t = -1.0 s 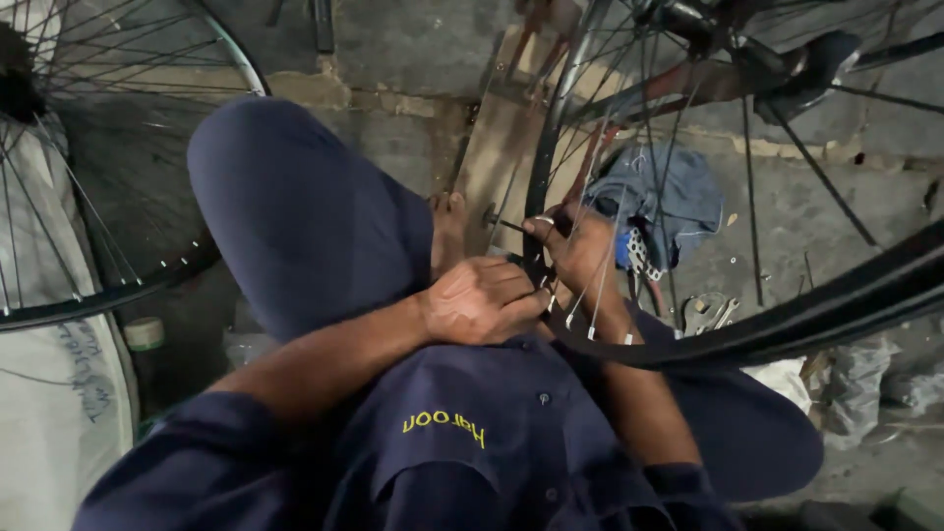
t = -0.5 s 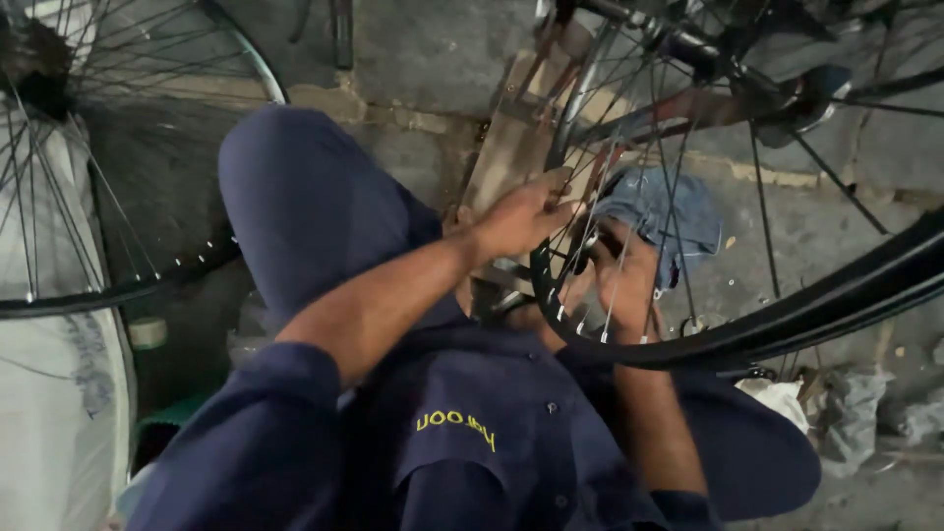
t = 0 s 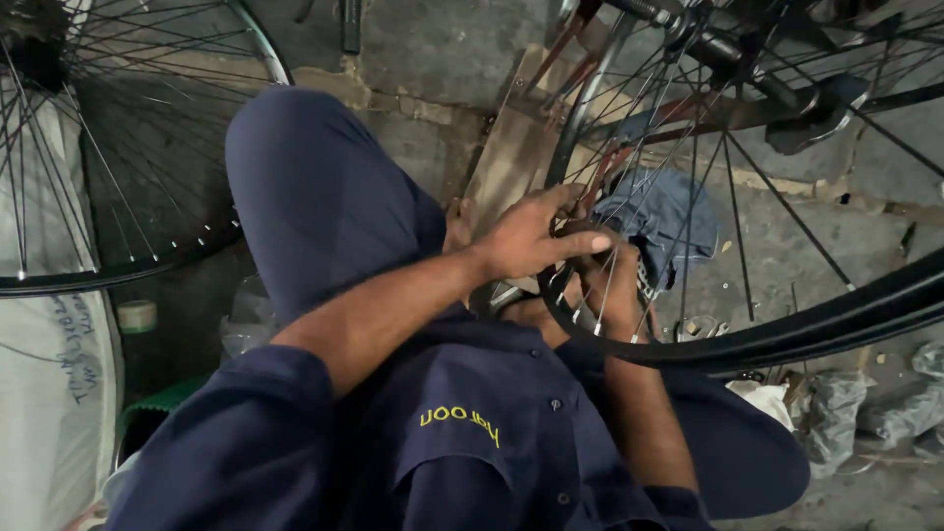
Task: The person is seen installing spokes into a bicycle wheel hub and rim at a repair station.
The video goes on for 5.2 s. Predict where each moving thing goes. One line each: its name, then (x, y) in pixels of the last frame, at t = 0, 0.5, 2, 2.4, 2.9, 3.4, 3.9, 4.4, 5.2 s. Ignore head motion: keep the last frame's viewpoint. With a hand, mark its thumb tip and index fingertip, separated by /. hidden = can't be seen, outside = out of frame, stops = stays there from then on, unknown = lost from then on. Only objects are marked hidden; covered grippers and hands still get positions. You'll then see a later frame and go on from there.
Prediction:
black spoked bicycle wheel without sprockets: (715, 77) (723, 83) (717, 88) (726, 88) (720, 86) (751, 96) (722, 85) (722, 84) (718, 94)
small round metal spoke wrench: (578, 243) (563, 246) (618, 220) (608, 224) (600, 224) (564, 236) (559, 234) (559, 239) hidden
left hand: (600, 243)/(583, 188) (569, 257)/(569, 225) (529, 309)/(548, 286) (542, 339)/(560, 308) (533, 327)/(553, 302) (543, 326)/(561, 306) (566, 210)/(571, 196) (568, 220)/(570, 206) (571, 294)/(568, 268)
right hand: (575, 251)/(576, 232) (575, 263)/(573, 238) (620, 226)/(630, 217) (611, 230)/(622, 218) (603, 232)/(614, 219) (570, 247)/(572, 222) (555, 245)/(561, 226) (554, 251)/(568, 237) (562, 330)/(571, 324)

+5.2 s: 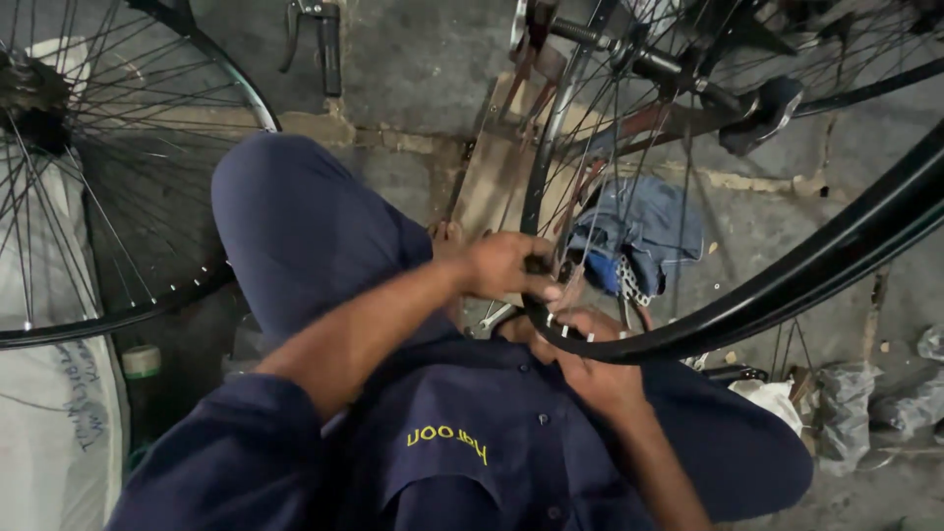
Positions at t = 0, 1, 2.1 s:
small round metal spoke wrench: hidden (545, 253) (591, 231)
left hand: (557, 296)/(554, 273) (602, 189)/(596, 146) (521, 331)/(534, 302)
right hand: (550, 332)/(558, 326) (539, 268)/(541, 236) (586, 240)/(599, 218)

